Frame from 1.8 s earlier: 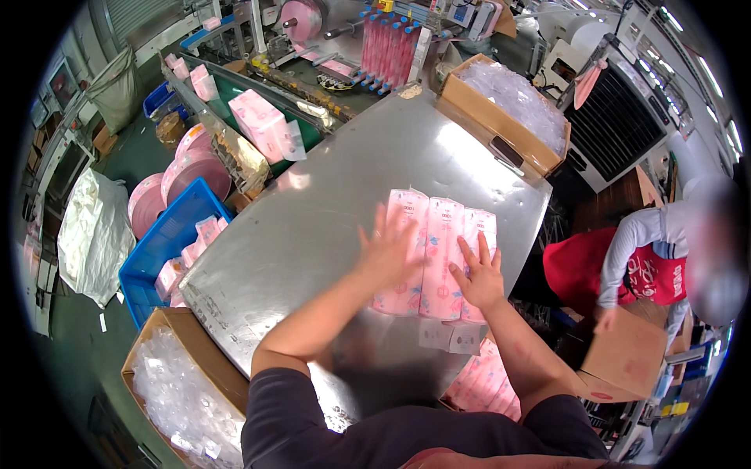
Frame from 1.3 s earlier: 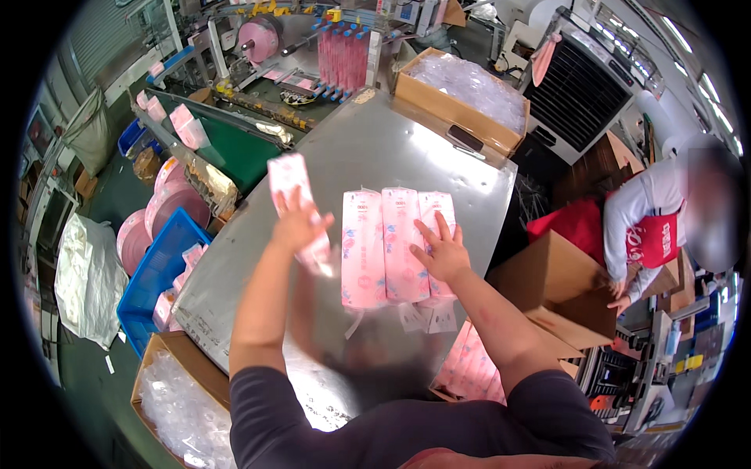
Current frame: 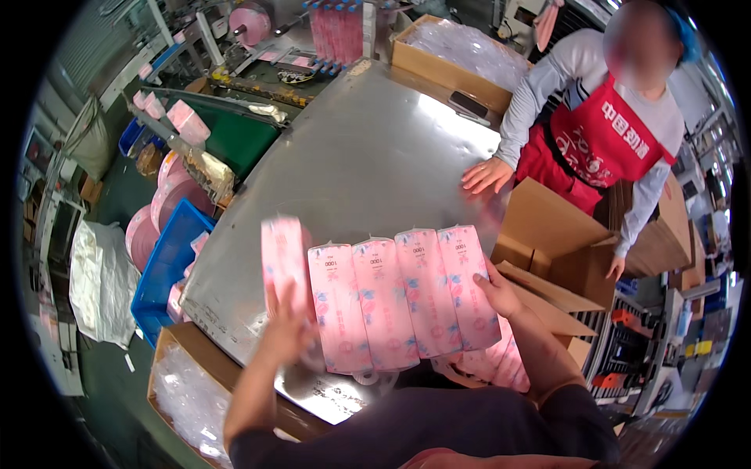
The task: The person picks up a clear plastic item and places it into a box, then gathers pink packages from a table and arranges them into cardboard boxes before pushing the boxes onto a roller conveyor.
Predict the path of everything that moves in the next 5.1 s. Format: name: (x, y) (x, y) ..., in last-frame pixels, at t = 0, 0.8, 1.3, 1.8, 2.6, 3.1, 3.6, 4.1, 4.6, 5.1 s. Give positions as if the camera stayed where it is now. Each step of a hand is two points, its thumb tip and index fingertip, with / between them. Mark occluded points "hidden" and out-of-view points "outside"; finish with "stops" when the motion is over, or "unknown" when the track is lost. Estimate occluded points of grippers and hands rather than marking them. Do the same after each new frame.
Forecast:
pink tissue package: (468, 287) (586, 319) (551, 370) (570, 375) (567, 372) (567, 372) (567, 372) hidden hidden hidden
pink tissue package: (428, 293) (537, 322) (531, 359) (555, 367) (552, 365) (552, 365) (552, 365) hidden hidden hidden
pink tissue package: (385, 304) (476, 327) (510, 350) (540, 360) (535, 355) (535, 355) (535, 355) hidden hidden hidden
pink tissue package: (338, 308) (427, 324) (491, 340) (524, 351) (513, 344) (513, 344) hidden hidden hidden hidden
pink tissue package: (286, 276) (435, 336) (486, 338) (518, 342) (497, 331) (497, 331) hidden hidden hidden hidden
brown cardboard box: (505, 352) (505, 352) (505, 352) (505, 352) (535, 358) (541, 358) (544, 350) (535, 355) (602, 350) (636, 353)
left hand: (317, 321)/(311, 298) (350, 296)/(374, 294) (485, 317)/(467, 312) (501, 376)/(524, 344) (480, 317)/(473, 289) (474, 300)/(462, 277) (506, 361)/(515, 322) (484, 321)/(478, 302) (566, 346)/(555, 334) (591, 350)/(579, 346)
right hand: (476, 276)/(480, 253) (595, 287)/(570, 284) (554, 356)/(548, 361) (558, 380)/(574, 368) (566, 376)/(579, 362) (588, 378)/(604, 365) (559, 355)/(566, 340) (540, 379)/(555, 365) (597, 354)/(603, 344) (621, 364)/(629, 357)

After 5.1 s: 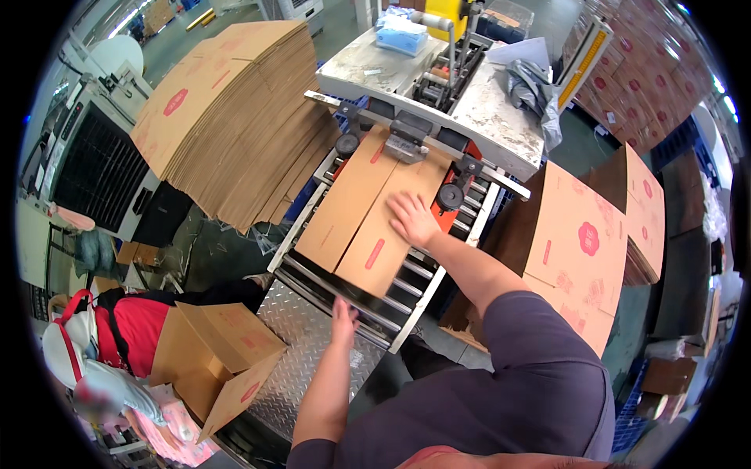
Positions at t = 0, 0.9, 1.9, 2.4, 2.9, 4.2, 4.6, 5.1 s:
brown cardboard box: (373, 211) (398, 202) hidden hidden hidden hidden hidden hidden
brown cardboard box: (573, 256) (580, 283) (297, 460) (298, 453) (321, 412) (303, 420) (304, 411) (320, 400)
left hand: (340, 302)/(340, 301) (320, 418)/(319, 412) outside outside (348, 456)/(336, 454) (263, 463)/(280, 441) (264, 461)/(267, 443) (273, 443)/(266, 432)
right hand: (395, 227)/(390, 206) (530, 346)/(536, 332) (317, 449)/(285, 440) (311, 433)/(305, 402) (341, 396)/(331, 384) (335, 424)/(326, 413) outside/(300, 468) (339, 343)/(353, 331)

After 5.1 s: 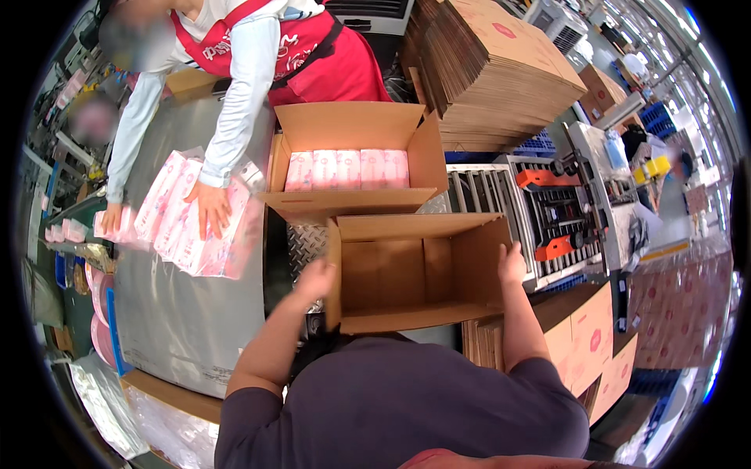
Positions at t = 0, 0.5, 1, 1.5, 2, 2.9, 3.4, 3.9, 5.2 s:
brown cardboard box: (417, 272) (394, 279) (363, 268) (349, 267) stops
clear plastic handle piece: hidden hidden hidden hidden hidden (210, 444) (207, 435) (178, 372) hidden
left hand: (332, 268)/(328, 254) (303, 278)/(296, 278) (274, 290)/(288, 282) (211, 434)/(198, 431) (228, 432)/(227, 434) (200, 445)/(203, 444) (198, 442)/(200, 441) (183, 379)/(183, 376) (164, 275)/(145, 264)
right hand: (501, 244)/(510, 247) (494, 256)/(488, 264) (443, 271)/(466, 244) (434, 262)/(449, 230) (430, 258)/(441, 226) (449, 265)/(454, 235) (454, 267)/(458, 240) (451, 266)/(455, 250) (278, 251)/(267, 214)

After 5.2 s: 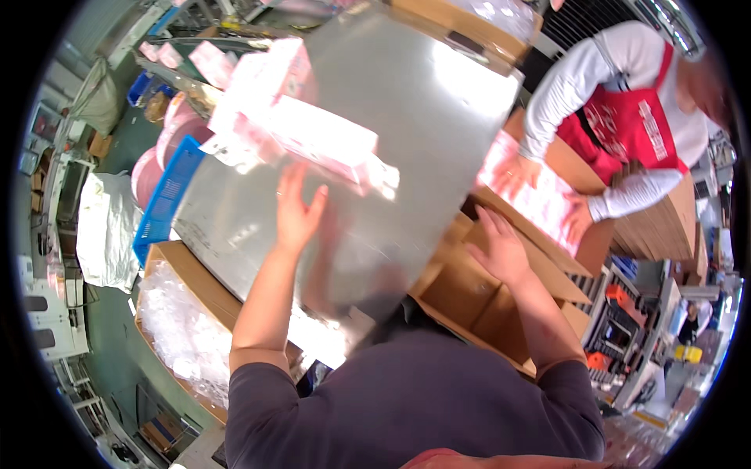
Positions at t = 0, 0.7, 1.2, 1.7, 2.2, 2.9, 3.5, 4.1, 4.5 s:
pink tissue package: (323, 135) (372, 85) (380, 92) (423, 173) (436, 203) (554, 236) (536, 326) (514, 312) (519, 295)
pink tissue package: (282, 73) (316, 78) (336, 97) (380, 190) (392, 210) (504, 238) (518, 313) (497, 299) (494, 302)
pink tissue package: (241, 96) (281, 85) (304, 114) (343, 212) (349, 217) (435, 237) (497, 299) (478, 287) (471, 296)
pink tissue package: (211, 62) (211, 62) (262, 110) (316, 207) (312, 210) (346, 211) (467, 284) (455, 275) (451, 287)
pink tissue package: (170, 55) (170, 55) (170, 55) (170, 55) (252, 176) (333, 196) (457, 269) (441, 265) (432, 279)
pink tissue package: hidden hidden (128, 62) (128, 62) (128, 62) (128, 62) (128, 62) (128, 62) (306, 143)
left hand: (324, 191)/(305, 164) (292, 102)/(272, 106) (301, 128)/(280, 105) (307, 119)/(286, 91) (282, 224)/(278, 215) (280, 178)/(310, 173) (440, 282)/(446, 266) (442, 314)/(454, 301) (343, 128)/(323, 114)
right hand: (471, 248)/(484, 210) (373, 111)/(399, 78) (380, 118)/(395, 80) (409, 241)/(407, 206) (448, 214)/(461, 191) (547, 218)/(526, 204) (520, 318)/(520, 311) (465, 335)/(466, 315) (450, 265)/(450, 240)

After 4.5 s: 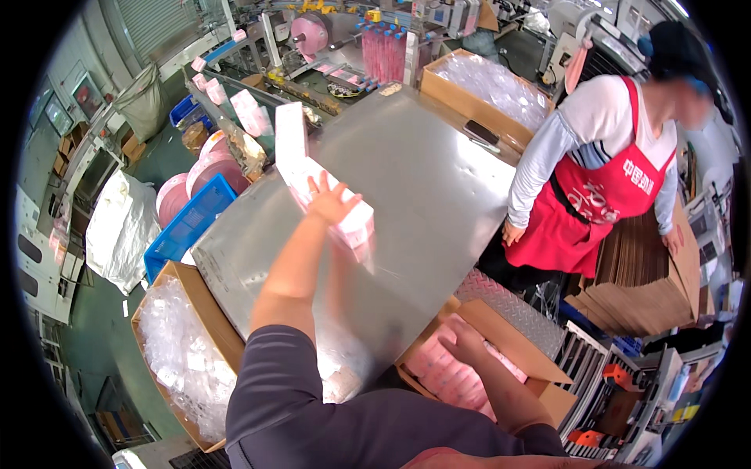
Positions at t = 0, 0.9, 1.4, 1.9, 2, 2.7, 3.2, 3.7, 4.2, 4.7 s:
pink tissue package: (334, 209) (353, 196) (369, 253) (385, 260) (398, 259) (396, 267) (407, 266) (435, 285) (594, 400) (524, 417)
pink tissue package: (291, 134) (332, 155) (388, 278) (391, 283) (391, 283) (392, 281) (391, 282) (406, 289) (542, 392) (501, 400)
pink tissue package: (249, 113) (308, 153) (351, 271) (353, 278) (353, 278) (356, 280) (354, 282) (367, 289) (489, 376) (479, 384)
pink tissue package: (216, 90) (216, 90) (216, 90) (290, 152) (302, 169) (312, 276) (312, 276) (324, 286) (429, 351) (461, 366)
pink tissue package: hidden (202, 90) (202, 90) (202, 90) (202, 90) (202, 90) (275, 221) (283, 270) (390, 323) (448, 353)
left hand: (368, 202)/(353, 186) (329, 162)/(293, 145) (375, 301)/(346, 253) (343, 179)/(332, 165) (340, 209)/(333, 195) (333, 183)/(317, 157) (291, 260)/(292, 250) (285, 259)/(293, 257) (383, 294)/(401, 294) (447, 356)/(447, 323)
right hand: (443, 339)/(447, 317) (415, 235)/(439, 205) (399, 288)/(416, 255) (395, 298)/(403, 267) (395, 298)/(402, 266) (393, 313)/(401, 280) (393, 312)/(398, 279) (448, 275)/(429, 274) (572, 367)/(548, 364) (525, 406)/(526, 408)

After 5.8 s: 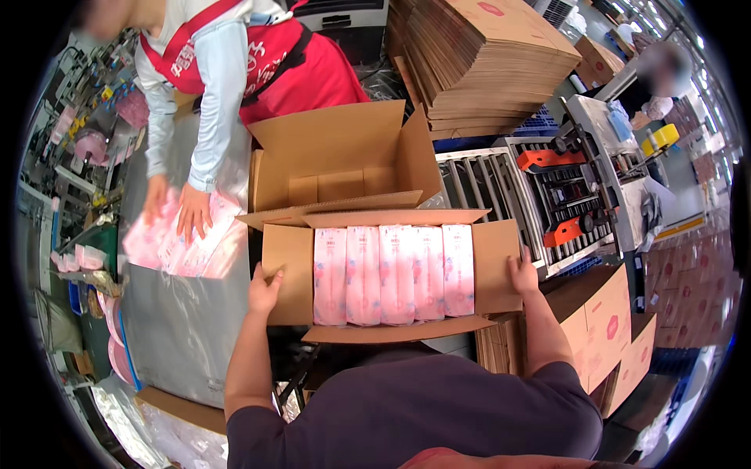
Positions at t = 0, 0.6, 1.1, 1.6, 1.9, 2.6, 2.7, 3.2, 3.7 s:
brown cardboard box: (393, 277) (383, 265) (433, 257) (566, 186) (593, 183) (597, 206) (597, 206) (597, 206) hidden
flattened cardboard box: (596, 322) (596, 322) (596, 322) (596, 322) (596, 322) (596, 322) (588, 347) (595, 350) (449, 295)
left hand: (285, 279)/(265, 263) (342, 287)/(307, 249) (344, 279)/(327, 268) (482, 200)/(462, 191) (496, 204)/(480, 198) (395, 280)/(390, 274) (382, 287)/(378, 279) (322, 291)/(318, 278) (287, 337)/(266, 329)
right hand: (506, 259)/(524, 237) (432, 228)/(443, 200) (447, 275)/(454, 249) (535, 199)/(537, 188) (558, 197)/(563, 187) (530, 355)/(538, 338) (532, 356)/(539, 339) (563, 349)/(567, 339) (601, 304)/(609, 284)

